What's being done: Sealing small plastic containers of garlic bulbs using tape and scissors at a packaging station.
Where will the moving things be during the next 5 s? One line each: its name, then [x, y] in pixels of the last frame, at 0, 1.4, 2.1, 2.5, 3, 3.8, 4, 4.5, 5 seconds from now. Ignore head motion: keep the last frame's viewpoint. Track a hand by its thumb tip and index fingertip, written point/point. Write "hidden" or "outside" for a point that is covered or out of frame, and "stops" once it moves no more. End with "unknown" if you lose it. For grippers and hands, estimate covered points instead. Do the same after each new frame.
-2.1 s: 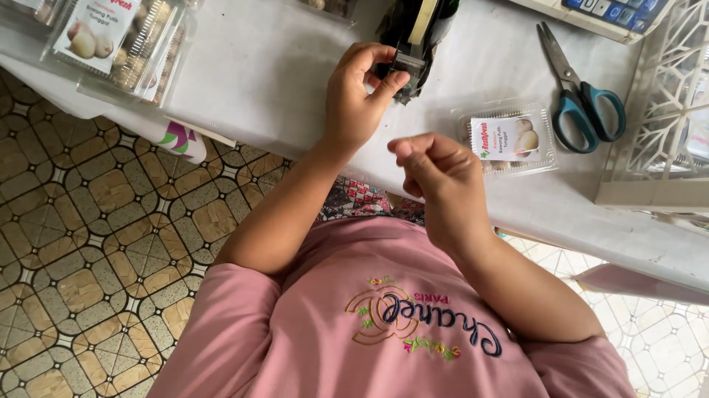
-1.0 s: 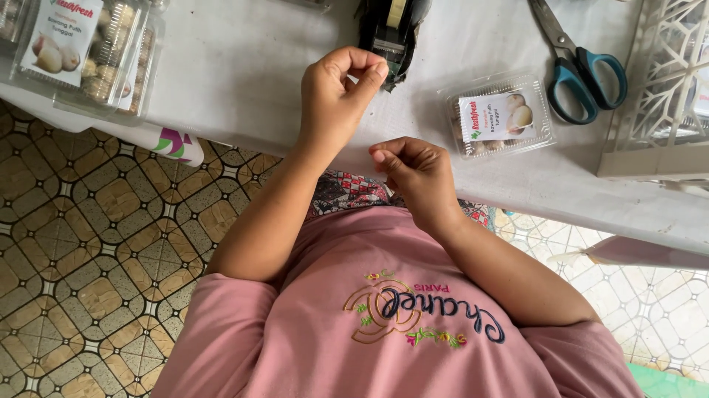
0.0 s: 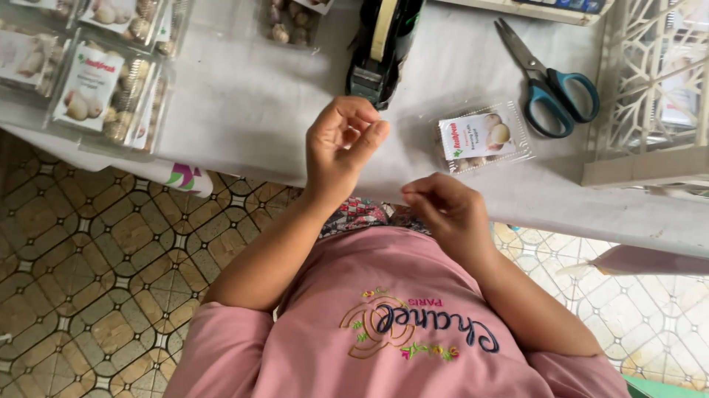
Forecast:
strip of clear tape: [394, 158] [506, 123] [486, 128] [485, 128] [484, 129] [482, 129] stops
left hand: [388, 124]/[377, 119] [505, 75]/[503, 77] [484, 92]/[479, 94] [482, 93]/[478, 96] [481, 94]/[477, 97] [479, 95]/[476, 98] [479, 96]/[476, 98] [477, 96]/[473, 99] [470, 96]/[466, 81]
right hand: [403, 194]/[403, 189] [512, 165]/[529, 133] [490, 160]/[498, 154] stops

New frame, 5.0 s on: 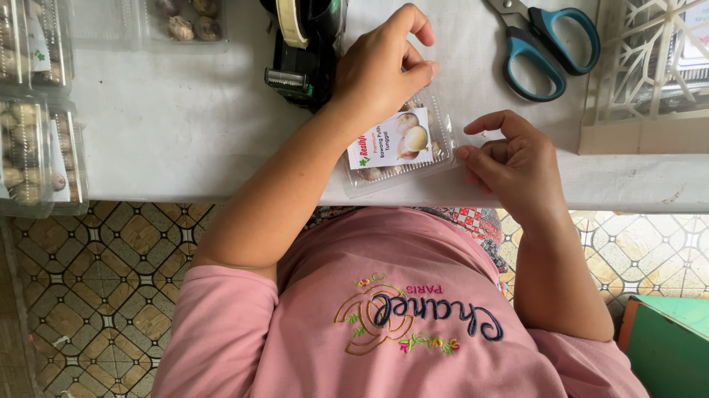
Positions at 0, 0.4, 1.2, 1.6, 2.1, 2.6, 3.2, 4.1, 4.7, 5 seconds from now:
clear labeled garlic container: [397, 140] [397, 140] [394, 146] [396, 147] [406, 186] [422, 190] [425, 189] [428, 185] [415, 186] [412, 186]
blue-handled scissors: [535, 34] [535, 34] [535, 34] [535, 34] [535, 34] [535, 34] [535, 34] [525, 49] [519, 205] [507, 192]
strip of clear tape: [446, 111] [476, 116] [451, 126] [450, 126] [441, 131] [444, 131] [434, 127] [413, 124] [409, 127] [405, 127]
left hand: [431, 68]/[422, 50] [468, 95]/[458, 91] [446, 102]/[439, 110] [440, 99]/[437, 107] [418, 111]/[399, 124] [412, 118]/[381, 133] [403, 121]/[386, 135] [372, 137]/[358, 145] [368, 135]/[353, 148] [365, 135]/[349, 150]
right hand: [461, 149]/[469, 138] [491, 130]/[491, 122] [466, 148]/[452, 150] [461, 142]/[471, 157] [472, 144]/[496, 160] [480, 134]/[493, 143] [470, 129]/[478, 140] [522, 80]/[544, 57] [534, 230]/[499, 191] [518, 211]/[486, 182]

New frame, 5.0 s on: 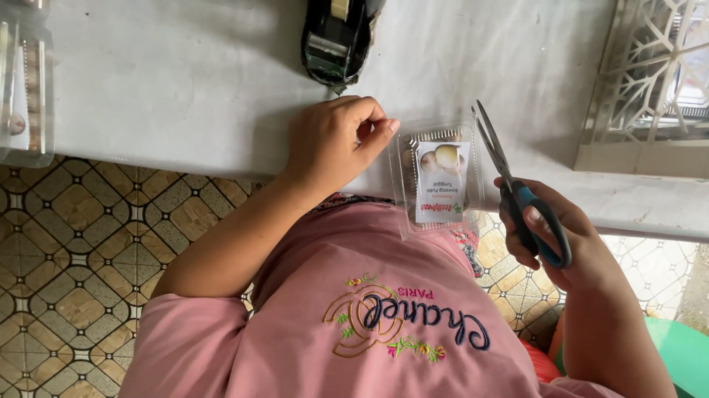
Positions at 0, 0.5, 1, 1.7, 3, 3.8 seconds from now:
clear labeled garlic container: [438, 178] [436, 179] [435, 180] [441, 172] [466, 125] [466, 125]
blue-handled scissors: [518, 196] [513, 192] [511, 192] [428, 229] [447, 212] [445, 214]
left hand: [393, 121]/[372, 134] [395, 122]/[374, 136] [394, 123]/[373, 138] [393, 137]/[381, 134] [383, 144]/[382, 159] [383, 146]/[381, 160]
right hand: [532, 214]/[495, 184] [524, 213]/[496, 182] [521, 216]/[497, 183] [450, 266]/[410, 206] [452, 232]/[434, 206] [446, 237]/[434, 205]

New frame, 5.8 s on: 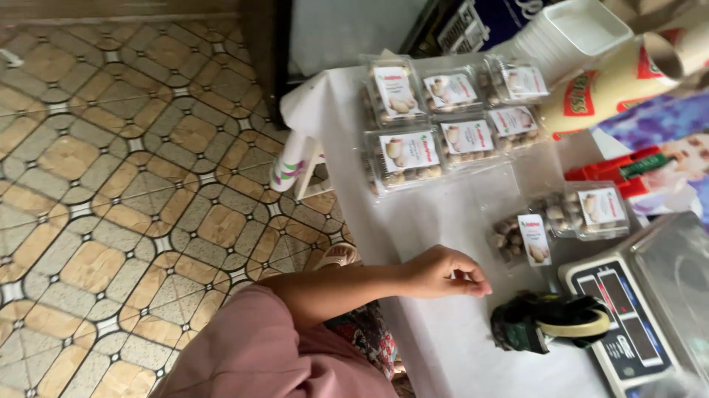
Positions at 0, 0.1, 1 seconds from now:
left hand: [484, 294]/[486, 290] [484, 293]/[483, 292] [466, 277]/[480, 268]

